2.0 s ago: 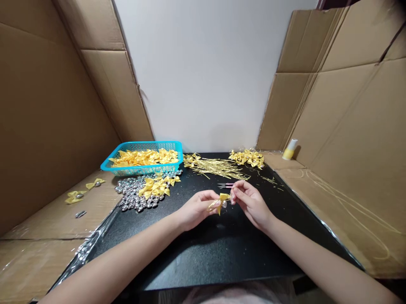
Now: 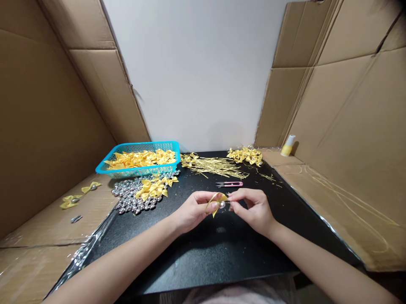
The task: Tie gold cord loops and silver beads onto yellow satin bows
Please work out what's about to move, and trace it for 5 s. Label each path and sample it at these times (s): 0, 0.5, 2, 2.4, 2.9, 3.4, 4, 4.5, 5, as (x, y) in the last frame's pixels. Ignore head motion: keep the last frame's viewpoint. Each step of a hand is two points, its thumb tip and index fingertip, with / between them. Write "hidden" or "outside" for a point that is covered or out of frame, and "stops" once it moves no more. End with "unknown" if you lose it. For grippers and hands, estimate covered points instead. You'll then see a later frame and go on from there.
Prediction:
left hand: (221, 207)/(224, 200) (221, 208)/(223, 203) (222, 210)/(223, 205) (221, 209)/(223, 206) (223, 210)/(227, 206) (223, 210)/(225, 205) (223, 210)/(226, 204) (223, 210)/(222, 207) (224, 210)/(226, 209)

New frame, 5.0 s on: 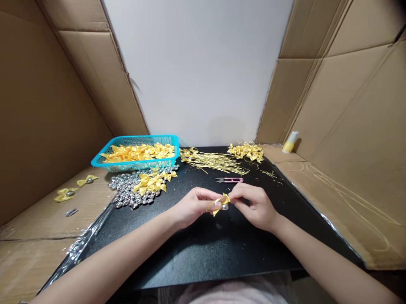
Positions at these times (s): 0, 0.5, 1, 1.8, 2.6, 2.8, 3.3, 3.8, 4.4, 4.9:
yellow satin bow with gold cord and silver bead: (222, 202) (222, 200) (222, 200) (223, 202) (222, 200) (223, 201) (219, 194) (220, 197) (218, 202) (221, 200)
left hand: (225, 207)/(226, 205) (223, 204)/(225, 194) (222, 203)/(221, 202) (225, 206)/(226, 202) (225, 203)/(226, 204) (226, 205)/(227, 205) (220, 195)/(220, 190) (223, 200)/(220, 196) (228, 203)/(216, 197) (227, 201)/(215, 197)
right hand: (232, 199)/(228, 205) (224, 200)/(225, 202) (225, 201)/(226, 202) (225, 205)/(226, 206) (225, 202)/(226, 204) (225, 207)/(226, 205) (228, 193)/(229, 190) (224, 195)/(230, 193) (224, 198)/(220, 198) (226, 199)/(221, 204)

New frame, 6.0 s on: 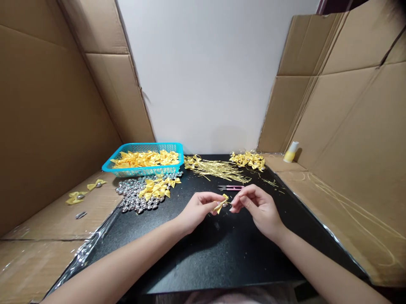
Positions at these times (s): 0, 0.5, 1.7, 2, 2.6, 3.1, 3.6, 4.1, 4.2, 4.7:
yellow satin bow with gold cord and silver bead: (223, 203) (223, 205) (223, 206) (223, 205) (223, 207) (224, 212) (222, 204) (224, 203) stops
left hand: (224, 204)/(227, 203) (225, 205)/(228, 202) (227, 207)/(228, 206) (226, 206)/(226, 204) (227, 208)/(228, 207) (229, 212)/(232, 212) (223, 203)/(229, 202) (228, 213)/(231, 201) (228, 213)/(231, 199) (227, 208)/(228, 198)
right hand: (240, 196)/(239, 198) (246, 195)/(245, 194) (242, 198)/(242, 198) (244, 195)/(244, 194) (244, 197)/(244, 197) (244, 197)/(244, 196) (229, 212)/(225, 212) (233, 208)/(226, 207) (233, 209)/(226, 208) (234, 207)/(232, 213)

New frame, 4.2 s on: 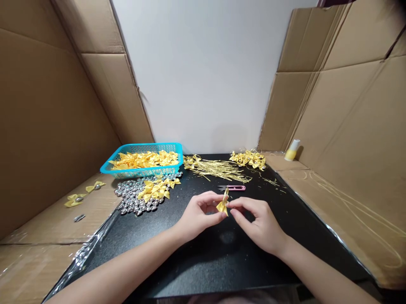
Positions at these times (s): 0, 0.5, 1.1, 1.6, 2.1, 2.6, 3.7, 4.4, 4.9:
left hand: (228, 215)/(231, 201) (227, 210)/(227, 199) (227, 209)/(227, 199) (225, 205)/(225, 200) (226, 205)/(226, 200) (222, 204)/(219, 205) (223, 208)/(226, 208) (222, 197)/(218, 204) (222, 201)/(217, 204)
right hand: (233, 210)/(226, 210) (234, 209)/(232, 214) (233, 208)/(232, 213) (233, 207)/(231, 213) (230, 205)/(229, 212) (229, 206)/(228, 213) (226, 211)/(227, 218) stops

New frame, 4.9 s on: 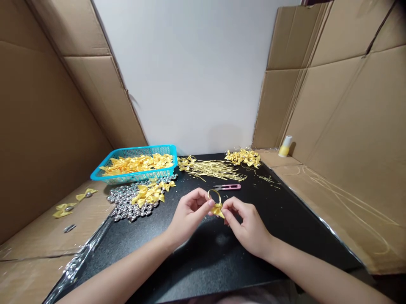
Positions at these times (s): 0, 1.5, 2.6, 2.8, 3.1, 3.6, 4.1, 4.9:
left hand: (216, 202)/(211, 205) (213, 198)/(209, 200) (211, 200)/(209, 203) (212, 202)/(210, 205) (211, 203)/(210, 205) (212, 208)/(212, 211) (214, 210)/(214, 214) (208, 203)/(207, 205)

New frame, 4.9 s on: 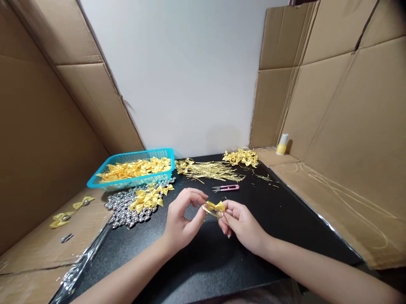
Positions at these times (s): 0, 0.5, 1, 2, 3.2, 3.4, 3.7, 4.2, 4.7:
left hand: (205, 206)/(205, 208) (206, 209)/(207, 211) (212, 206)/(208, 209) (212, 210)/(206, 220) (216, 205)/(215, 206) (217, 207)/(214, 207) (218, 210)/(213, 207) (219, 215)/(213, 209) (214, 205)/(212, 211)
right hand: (216, 210)/(218, 217) (214, 214)/(219, 221) (219, 215)/(222, 218) (217, 219)/(223, 221) (225, 213)/(224, 218) (226, 211)/(224, 217) stops

